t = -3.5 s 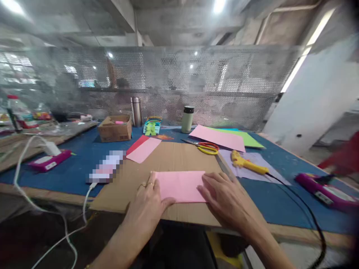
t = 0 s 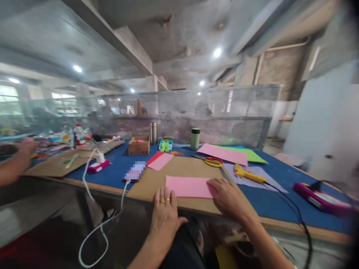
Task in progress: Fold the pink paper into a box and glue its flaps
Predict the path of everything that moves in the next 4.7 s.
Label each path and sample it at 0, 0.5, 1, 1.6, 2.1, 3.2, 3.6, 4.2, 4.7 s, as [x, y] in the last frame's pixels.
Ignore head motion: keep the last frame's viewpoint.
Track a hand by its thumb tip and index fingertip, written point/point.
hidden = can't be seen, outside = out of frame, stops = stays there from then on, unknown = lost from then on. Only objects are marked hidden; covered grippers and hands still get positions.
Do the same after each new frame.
left hand: [186, 220]/[173, 191] [183, 218]/[174, 192] [179, 206]/[168, 186] [182, 217]/[173, 186] [181, 221]/[185, 191] [179, 224]/[185, 190] [178, 223]/[186, 191] [178, 221]/[185, 190] [194, 199]/[186, 197]
right hand: [217, 190]/[209, 187] [218, 191]/[209, 188] [211, 192]/[207, 191] [213, 192]/[205, 188] [213, 192]/[205, 189] [213, 213]/[211, 209] [195, 207]/[191, 201] [208, 207]/[206, 198] [201, 216]/[200, 200]

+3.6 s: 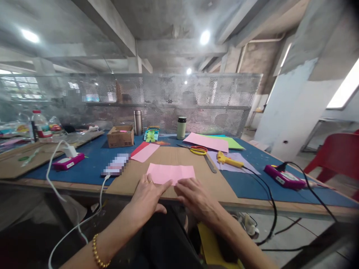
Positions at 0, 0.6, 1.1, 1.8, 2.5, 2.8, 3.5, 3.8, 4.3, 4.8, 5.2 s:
left hand: [163, 212]/[171, 180] [164, 210]/[171, 179] [180, 187]/[172, 186] [177, 187]/[173, 187] [145, 184]/[144, 183] [139, 176]/[139, 177] [176, 209]/[177, 185] [174, 211]/[175, 183] [173, 210]/[177, 184] [172, 208]/[176, 183] [170, 209]/[175, 183]
right hand: [180, 196]/[176, 190] [193, 194]/[191, 185] [185, 202]/[185, 187] [187, 201]/[185, 185] [189, 200]/[185, 185] [189, 200]/[185, 185] [168, 195]/[172, 185] [180, 197]/[180, 185] [194, 190]/[193, 186] [179, 197]/[178, 183] [207, 199]/[205, 186]

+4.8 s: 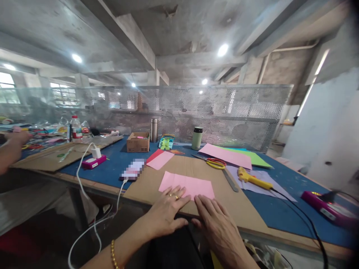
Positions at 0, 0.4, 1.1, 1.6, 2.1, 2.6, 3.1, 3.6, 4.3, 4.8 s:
folded pink paper sheet: [187, 186] [188, 189] [195, 192] [195, 190] [195, 192] stops
left hand: [189, 226]/[193, 199] [186, 228]/[192, 199] [192, 215]/[193, 205] [202, 210]/[201, 207] [201, 201]/[199, 205] [176, 195]/[177, 199] [179, 198]/[180, 201] [179, 197]/[177, 201] [178, 194]/[175, 198] [178, 194]/[176, 198]
right hand: [196, 215]/[195, 199] [229, 223]/[226, 207] [213, 217]/[211, 218] [215, 212]/[215, 214] [211, 206]/[214, 212] [219, 205]/[216, 210] [216, 208]/[217, 211] [213, 205]/[216, 210] [212, 202]/[217, 208] [213, 202]/[217, 208]

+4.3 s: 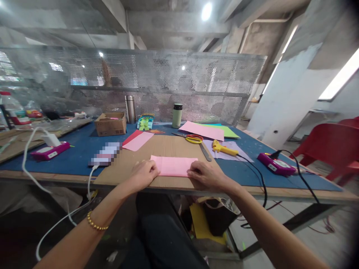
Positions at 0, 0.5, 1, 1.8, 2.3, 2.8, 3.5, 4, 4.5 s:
left hand: [157, 170]/[154, 174] [157, 170]/[154, 174] [159, 170]/[156, 171] [157, 171]/[155, 173] [157, 171]/[155, 174] [157, 171]/[155, 174] [152, 170]/[150, 173] [140, 162]/[141, 164] [178, 199]/[174, 171]
right hand: [189, 172]/[193, 176] [189, 172]/[193, 176] [192, 170]/[196, 173] [204, 170]/[205, 173] [185, 187]/[183, 178] [185, 191]/[186, 173] [178, 194]/[176, 173] [178, 193]/[176, 173] [182, 191]/[175, 173]

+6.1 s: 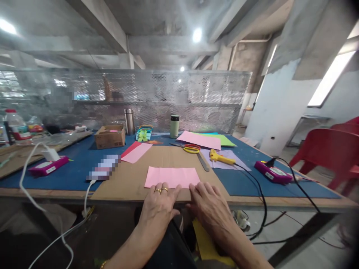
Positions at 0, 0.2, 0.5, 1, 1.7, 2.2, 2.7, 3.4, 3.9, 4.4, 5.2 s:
left hand: [176, 211]/[180, 184] [175, 211]/[179, 184] [179, 212]/[181, 183] [164, 207]/[158, 184] [178, 211]/[173, 183] [185, 210]/[173, 183] [185, 210]/[172, 183] [150, 203]/[147, 186] [164, 196]/[152, 175] [178, 193]/[176, 192] [181, 184]/[176, 186]
right hand: [189, 203]/[190, 189] [204, 203]/[206, 193] [185, 201]/[185, 185] [183, 205]/[181, 186] [180, 203]/[176, 186] unknown

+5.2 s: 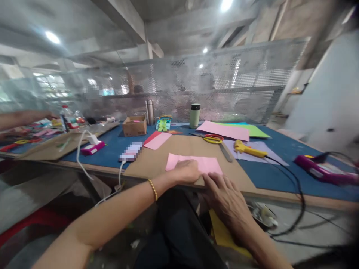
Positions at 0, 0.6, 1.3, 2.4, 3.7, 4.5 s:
folded pink paper sheet: [194, 164] [194, 166] [192, 167] [190, 166] [191, 167] [185, 166]
left hand: [201, 173]/[196, 174] [187, 177]/[186, 175] unknown
right hand: [208, 191]/[202, 176] [207, 191]/[203, 176] [207, 192]/[203, 176] [215, 171]/[223, 179] [231, 172]/[242, 178] [207, 188]/[203, 186]

